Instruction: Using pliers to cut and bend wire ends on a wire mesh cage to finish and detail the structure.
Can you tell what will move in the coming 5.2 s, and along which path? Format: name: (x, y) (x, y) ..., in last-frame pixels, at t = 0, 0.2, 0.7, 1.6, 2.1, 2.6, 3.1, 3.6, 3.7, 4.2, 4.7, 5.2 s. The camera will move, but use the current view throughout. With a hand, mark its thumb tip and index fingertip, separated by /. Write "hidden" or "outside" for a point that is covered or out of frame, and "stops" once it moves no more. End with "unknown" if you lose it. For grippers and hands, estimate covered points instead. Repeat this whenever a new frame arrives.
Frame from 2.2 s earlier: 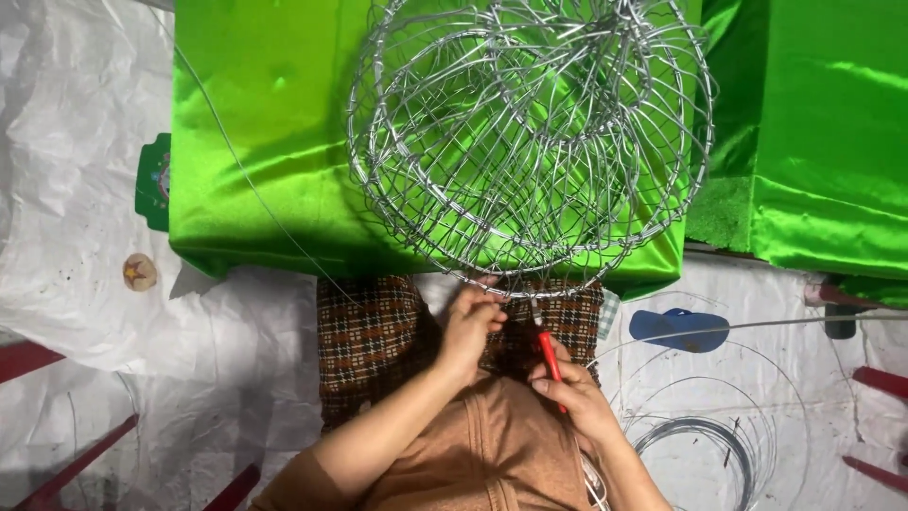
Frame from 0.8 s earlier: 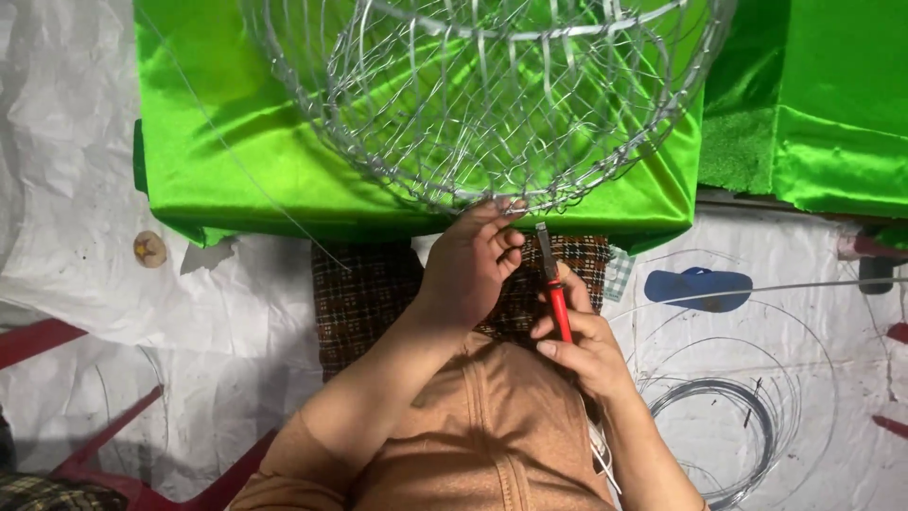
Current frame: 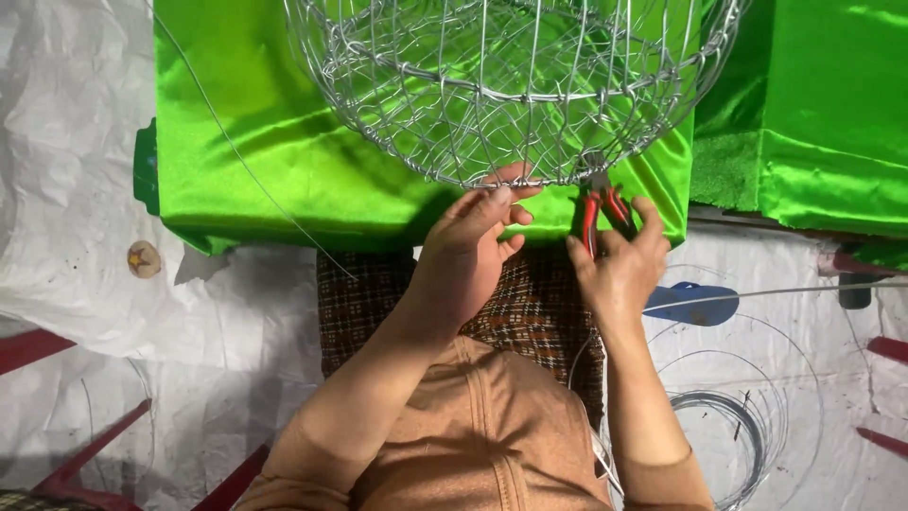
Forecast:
silver wire mesh cage: (511, 57) (514, 51) (513, 58) (515, 65) (531, 67) (522, 70) (509, 61) (513, 60) (513, 60) (503, 74) (525, 54) (508, 34)
red-handled pliers: (600, 199) (596, 168) (593, 168) (593, 168) (593, 168) (593, 168) (593, 168) (593, 168) (593, 168) (593, 168) (593, 168) (596, 179)
left hand: (506, 186)/(519, 185) (510, 186)/(522, 170) (535, 211)/(541, 196) (523, 239)/(523, 225) (533, 232)/(544, 231) (526, 236)/(529, 227) (519, 230)/(522, 231) (526, 236)/(527, 229) (525, 237)/(526, 232) (523, 239)/(526, 227) (524, 227)/(536, 227) (522, 221)/(532, 213)
right hand: (572, 243)/(594, 242) (573, 211)/(600, 201) (578, 210)/(611, 191) (516, 265)/(536, 231) (532, 254)/(546, 226) (540, 249)/(546, 238) (542, 231)/(538, 232) (540, 235)/(540, 228) (537, 236)/(540, 231) (526, 239)/(526, 235) (589, 232)/(616, 215) (595, 206)/(607, 203)

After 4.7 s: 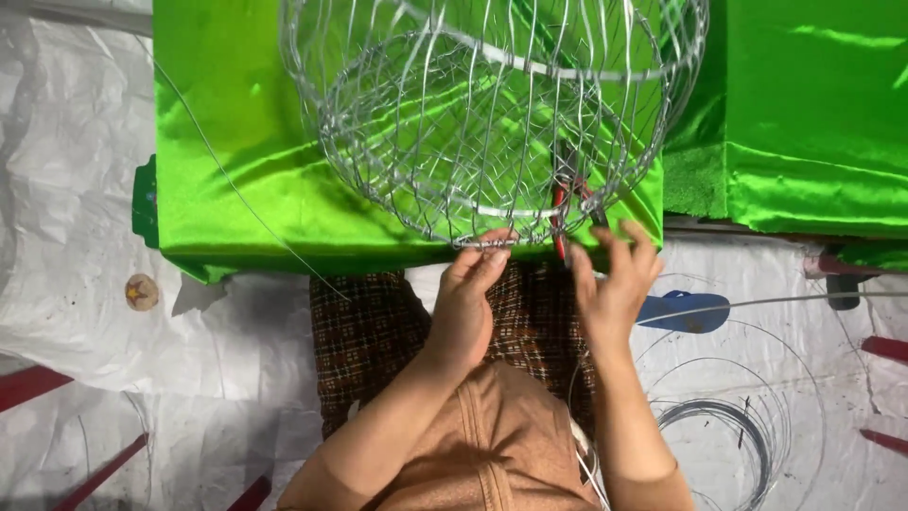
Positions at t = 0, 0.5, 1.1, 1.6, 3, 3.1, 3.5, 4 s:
silver wire mesh cage: (491, 92) (474, 75) (478, 103) (477, 97) (503, 133) (509, 138) (529, 136) (535, 141)
red-handled pliers: (572, 193) (574, 198) (549, 333) (528, 306) (545, 328) (543, 332) (554, 327) (561, 332)
left hand: (502, 248)/(513, 247) (498, 243)/(509, 235) (473, 261)/(496, 259) (463, 250)/(484, 253) (502, 272)/(512, 260) (504, 273)/(509, 255) (515, 278)/(514, 258) (516, 278)/(517, 260)
right hand: (568, 249)/(592, 232) (574, 223)/(586, 219) (531, 393)/(542, 381) (507, 354)/(509, 325) (530, 357)/(542, 326) (530, 363)/(539, 343) (548, 357)/(543, 347) (555, 358)/(549, 347)

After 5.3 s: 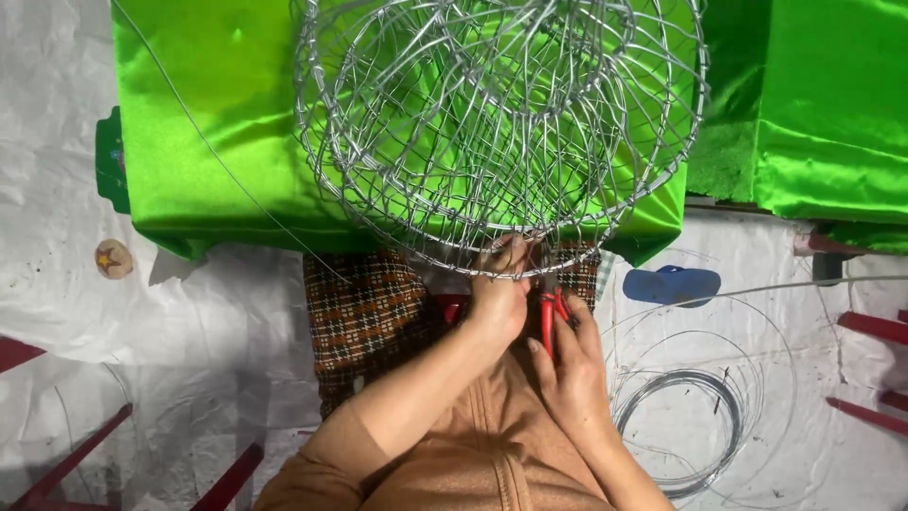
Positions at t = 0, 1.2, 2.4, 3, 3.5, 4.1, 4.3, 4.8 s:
silver wire mesh cage: (499, 111) (500, 108) (484, 106) (481, 118) (497, 128) (514, 127) (518, 125) (521, 108)
red-handled pliers: (550, 307) (566, 298) (550, 301) (546, 290) (566, 328) (555, 309) (556, 303) (560, 292)
left hand: (512, 243)/(509, 246) (519, 245)/(513, 237) (525, 231)/(518, 233) (518, 237)/(498, 242) (526, 253)/(517, 249) (523, 246)/(520, 241) (526, 245)/(524, 242) (537, 239)/(525, 238)
right hand: (533, 345)/(550, 309) (567, 319)/(542, 307) (575, 325)/(548, 315) (577, 302)/(550, 302) (561, 365)/(559, 340) (561, 336)/(543, 331) (567, 327)/(545, 329) (586, 305)/(572, 309)

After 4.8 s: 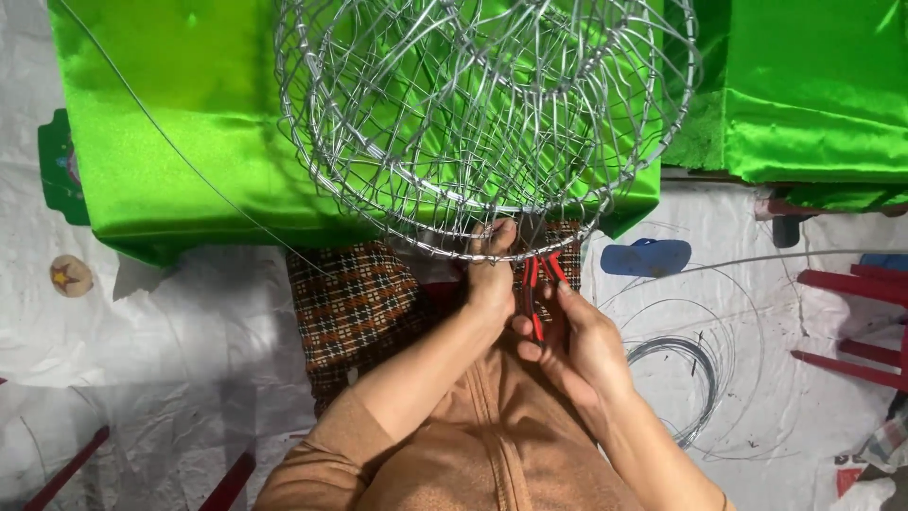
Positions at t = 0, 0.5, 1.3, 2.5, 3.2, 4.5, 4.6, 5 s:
silver wire mesh cage: (485, 94) (471, 82) (459, 84) (481, 110) (474, 99) (510, 111) (520, 108) (504, 111)
red-handled pliers: (539, 275) (549, 296) (547, 278) (549, 281) (552, 294) (549, 283) (556, 288) (551, 315)
left hand: (512, 225)/(500, 225) (503, 213)/(497, 214) (493, 215)/(475, 215) (495, 224)/(491, 222) (483, 239)/(474, 216) (493, 238)/(491, 236) (497, 241)/(494, 236) (490, 236)/(482, 226)
right hand: (565, 286)/(552, 291) (548, 334)/(555, 347) (534, 319)/(533, 315) (534, 309)/(525, 301) (546, 347)/(531, 331) (544, 309)/(524, 315) (552, 313)/(534, 321) (537, 364)/(523, 359)

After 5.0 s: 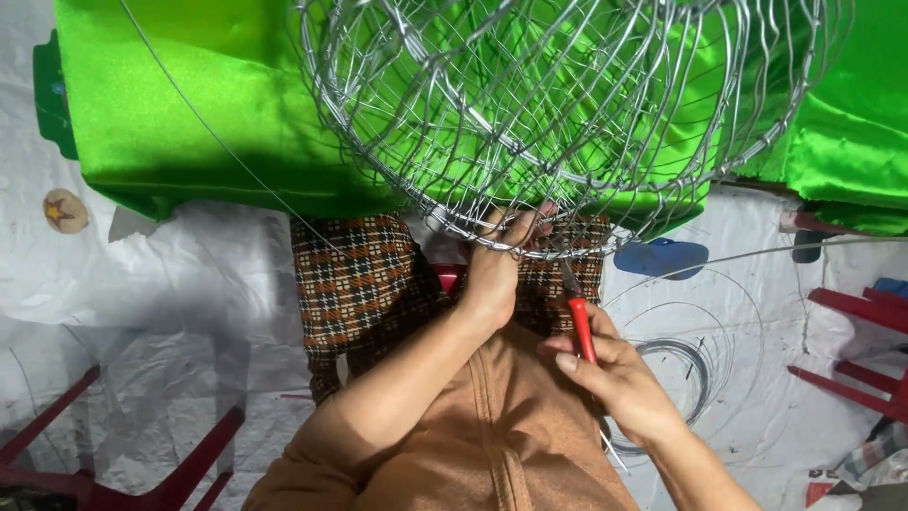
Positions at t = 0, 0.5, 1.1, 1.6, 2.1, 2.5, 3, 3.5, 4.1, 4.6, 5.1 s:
silver wire mesh cage: (560, 78) (553, 66) outside hidden hidden outside hidden outside outside outside outside
red-handled pliers: (579, 312) (585, 293) (586, 266) outside outside outside (763, 73) (692, 79) (725, 110) (723, 154) (756, 138)
left hand: (524, 219)/(513, 205) (534, 219)/(536, 208) (463, 156)/(498, 171) outside unknown
right hand: (557, 362)/(541, 354) (558, 337)/(580, 328) (550, 328)/(572, 301) (814, 26)/outside outside outside (688, 184)/(710, 135) (628, 199)/(632, 156) (645, 203)/(684, 155) (661, 233)/(702, 193) (675, 223)/(724, 183)

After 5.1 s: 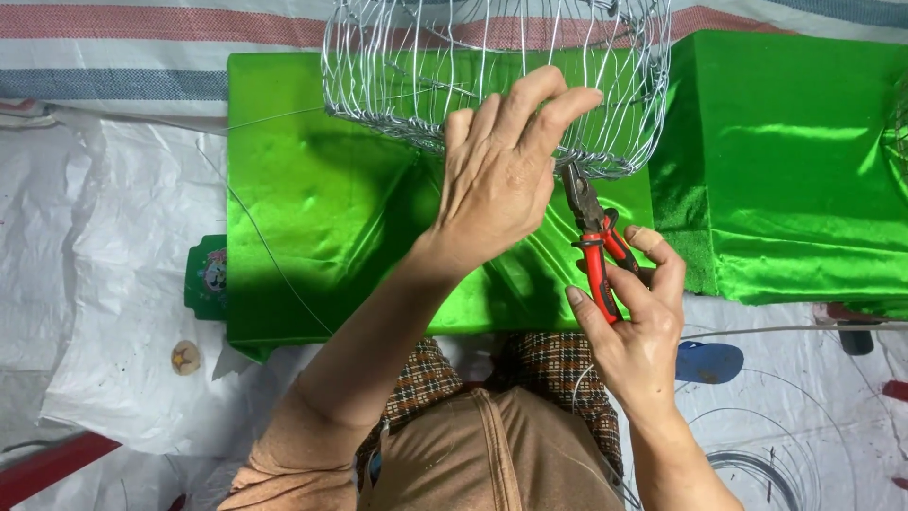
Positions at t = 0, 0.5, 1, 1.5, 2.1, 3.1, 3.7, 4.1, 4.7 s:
silver wire mesh cage: (497, 65) (495, 61) (480, 75) (461, 81) (433, 75) (434, 82) (424, 76) (431, 77) (431, 80)
red-handled pliers: (596, 238) (601, 237) (604, 221) (564, 196) (555, 235) (564, 209) (538, 205) (524, 212) (546, 212)
left hand: (543, 131)/(591, 86) (555, 157)/(600, 107) (537, 150)/(599, 103) (527, 135)/(572, 76) (484, 143)/(501, 72) (446, 88)/(421, 37) (439, 71)/(419, 32) (443, 85)/(437, 58) (473, 105)/(461, 77)
right hand: (572, 295)/(591, 266) (588, 287)/(607, 252) (614, 261)/(629, 239) (583, 264)/(592, 258) (561, 316)/(554, 301) (553, 301)/(543, 277) (533, 297)/(526, 275) (536, 307)/(525, 286) (550, 297)/(552, 270)

